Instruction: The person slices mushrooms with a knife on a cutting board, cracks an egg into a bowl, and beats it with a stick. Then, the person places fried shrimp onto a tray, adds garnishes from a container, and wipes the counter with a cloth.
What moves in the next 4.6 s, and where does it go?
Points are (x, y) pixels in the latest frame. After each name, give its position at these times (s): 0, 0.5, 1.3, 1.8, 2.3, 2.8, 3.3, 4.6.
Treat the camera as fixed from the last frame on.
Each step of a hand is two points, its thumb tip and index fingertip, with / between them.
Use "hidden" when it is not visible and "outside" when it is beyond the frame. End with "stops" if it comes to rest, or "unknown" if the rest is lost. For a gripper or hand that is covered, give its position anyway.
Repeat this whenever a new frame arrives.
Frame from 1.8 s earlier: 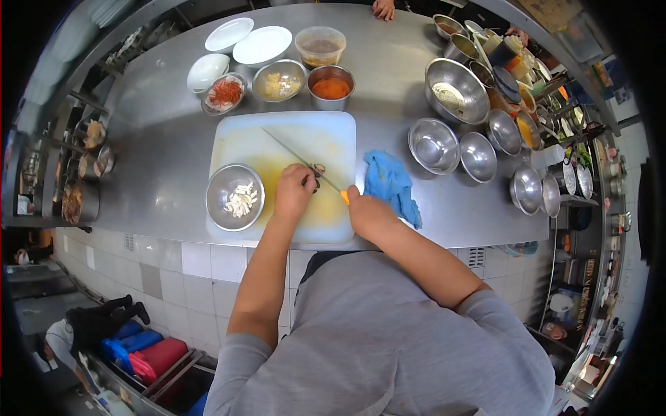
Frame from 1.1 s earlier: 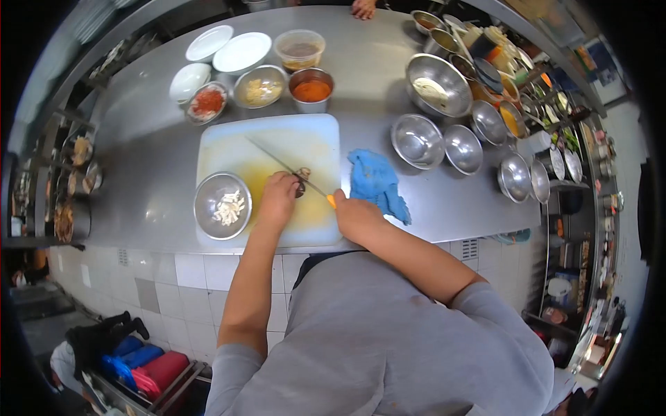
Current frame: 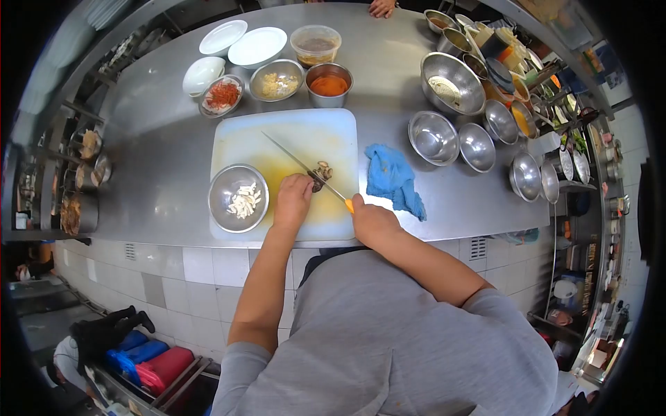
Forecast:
chef's knife with orange handle: (317, 178) (316, 179) (313, 182) (313, 183) (316, 184) (325, 185) (324, 196) (277, 203)
dark brown mushroom: (317, 181) (317, 180) (315, 181) (315, 180) (321, 173) (322, 175) (325, 176) (221, 204)
left hand: (311, 182)/(309, 177) (310, 183)/(308, 179) (310, 189)/(307, 184) (307, 189)/(306, 185) (306, 189)/(308, 183) (337, 206)/(326, 188) (314, 154)/(313, 138) (264, 216)/(240, 194)
right hand: (362, 215)/(361, 207) (361, 218)/(360, 208) (358, 219)/(360, 210) (356, 222)/(357, 213) (349, 217)/(357, 208) (360, 224)/(357, 200) (368, 233)/(363, 209) (305, 231)/(299, 211)

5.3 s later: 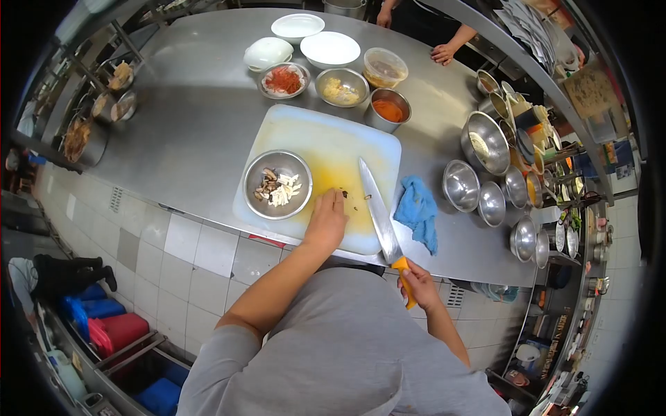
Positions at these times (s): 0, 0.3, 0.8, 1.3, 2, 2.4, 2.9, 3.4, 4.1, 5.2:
chef's knife with orange handle: (386, 235) (365, 240) (354, 226) (349, 189) (357, 205) stops
dark brown mushroom: (266, 185) (266, 185) (273, 187) (279, 188) (486, 291) (519, 289) (554, 271) (542, 262) (529, 291) (548, 261)
small steel bowl with sliced ingredients: (278, 184) (278, 184) (278, 184) (290, 193) (491, 294) (523, 294) (558, 277) (556, 261) (549, 285) (569, 257)
left hand: (344, 213)/(340, 191) (341, 206)/(340, 191) (279, 186)/(275, 175) (270, 197)/(269, 203) (483, 293)/(482, 294) (518, 293)/(518, 292) (552, 273)/(551, 271) (546, 272)/(542, 268) (535, 300)/(530, 298) (553, 271)/(549, 268)
right hand: (404, 268)/(399, 255) (389, 269)/(381, 257) (396, 262)/(383, 245) (376, 246)/(375, 221) (490, 336)/(496, 330) (511, 335)/(514, 330) (545, 308)/(549, 302) (580, 211)/(584, 203) (544, 164)/(545, 165) (590, 215)/(591, 212)

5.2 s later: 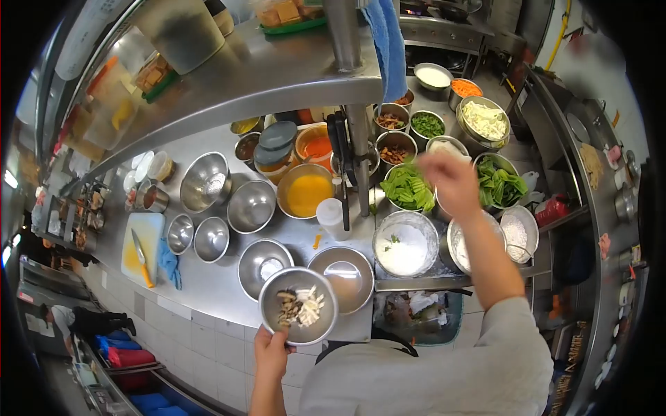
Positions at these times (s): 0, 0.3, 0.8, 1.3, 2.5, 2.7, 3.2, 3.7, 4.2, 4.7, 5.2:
dark brown mushroom: (288, 307) (321, 295) (280, 303) (264, 312) hidden hidden hidden hidden hidden hidden hidden
small steel bowl with sliced ingredients: (299, 306) (333, 295) (301, 300) (285, 308) (160, 226) (181, 204) (194, 153) stops
small steel mixing bowl: (180, 234) (180, 234) (180, 234) (180, 234) (180, 234) (180, 234) (176, 248) (185, 263) (215, 303) (223, 309) (190, 307)
blue cloth: (169, 262) (169, 262) (169, 262) (169, 262) (169, 262) (169, 262) (169, 262) (169, 262) (169, 262) (197, 306) (229, 337)
handful of chopped green herbs: hidden (330, 310) (299, 308) (284, 314) (158, 229) (181, 207) (194, 156) stops
left hand: (283, 326)/(284, 319) (311, 308)/(314, 302) (279, 322)/(283, 318) (263, 327)/(268, 324) (146, 239)/(149, 239) (163, 217)/(168, 219) (166, 254)/(166, 250) (172, 270)/(175, 253) (174, 259)/(172, 248) (199, 313)/(193, 303) (214, 337)/(216, 326)
right hand: (420, 171)/(415, 161) (347, 295)/(329, 296) (428, 124)/(428, 113) (436, 101)/(437, 97) (230, 326)/(229, 322) (237, 327)/(236, 323) (210, 318)/(209, 313) (183, 305)/(178, 286) (221, 307)/(230, 293) (234, 309)/(237, 291) (197, 305)/(186, 290)

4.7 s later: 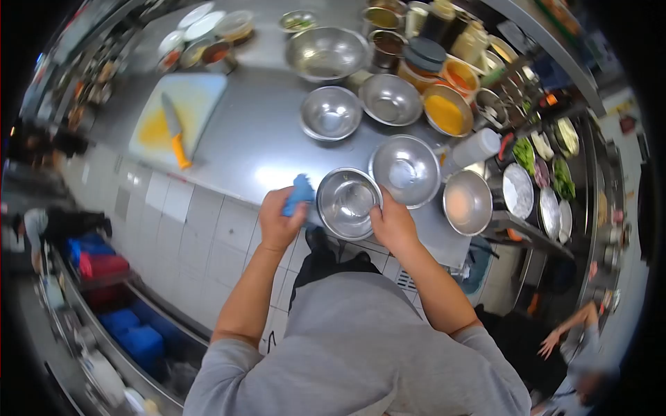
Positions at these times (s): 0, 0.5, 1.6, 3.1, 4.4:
small steel mixing bowl: (349, 204) (312, 192) (388, 198) (306, 173) (306, 173)
blue cloth: (299, 196) (329, 244) (254, 136) stops
white egg: hidden hidden hidden (225, 180) (291, 172)
left hand: (304, 206)/(298, 190) (323, 242)/(320, 227) (312, 187)/(312, 179) (228, 181)/(222, 165) (296, 177)/(299, 158)
right hand: (376, 206)/(379, 183) (333, 191)/(320, 167) (414, 211)/(421, 195) (330, 170)/(343, 152) (295, 181)/(296, 160)

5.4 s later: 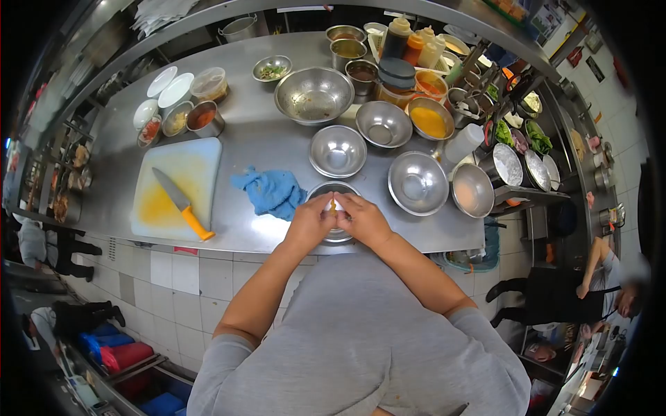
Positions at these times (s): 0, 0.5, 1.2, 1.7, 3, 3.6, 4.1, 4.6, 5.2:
small steel mixing bowl: (333, 211) (333, 211) (333, 211) (333, 211) (333, 211) (328, 219) (299, 267) (290, 278) (289, 279)
white egg: (334, 207) (349, 190) (527, 220) hidden hidden hidden hidden hidden hidden
left hand: (332, 212)/(332, 191) (321, 202)/(328, 180) (391, 191)/(390, 166) (406, 219)/(402, 196) (357, 273)/(330, 274) (322, 242)/(319, 238) (299, 289)/(290, 281) (295, 302)/(280, 295) (294, 302)/(277, 297)
right hand: (339, 211)/(336, 194) (350, 202)/(349, 178) (523, 222)/(532, 213) (503, 80)/(501, 80) (540, 82)/(527, 69) (502, 209)/(505, 192) (394, 264)/(378, 263) (383, 264)/(368, 262) (382, 272)/(365, 272)

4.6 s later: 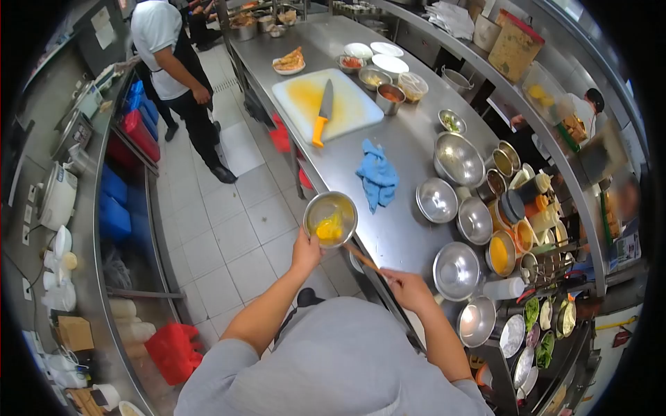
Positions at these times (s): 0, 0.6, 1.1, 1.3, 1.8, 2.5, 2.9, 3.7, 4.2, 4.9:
small steel mixing bowl: (330, 219) (328, 219) (323, 219) (322, 219) (325, 221) (328, 222) (328, 231) (327, 231) (332, 233) (334, 229)
wooden stick: (363, 259) (360, 263) (359, 259) (357, 262) (367, 249) (365, 262) (363, 273) (365, 266) (362, 278) (377, 265)
right hand: (393, 276)/(387, 264) (387, 279)/(378, 267) (391, 274)/(384, 261) (385, 276)/(380, 266) (384, 277)/(380, 266) (385, 283)/(380, 272) (385, 290)/(378, 281) (383, 291)/(378, 280) (385, 293)/(379, 284) (392, 287)/(390, 277)

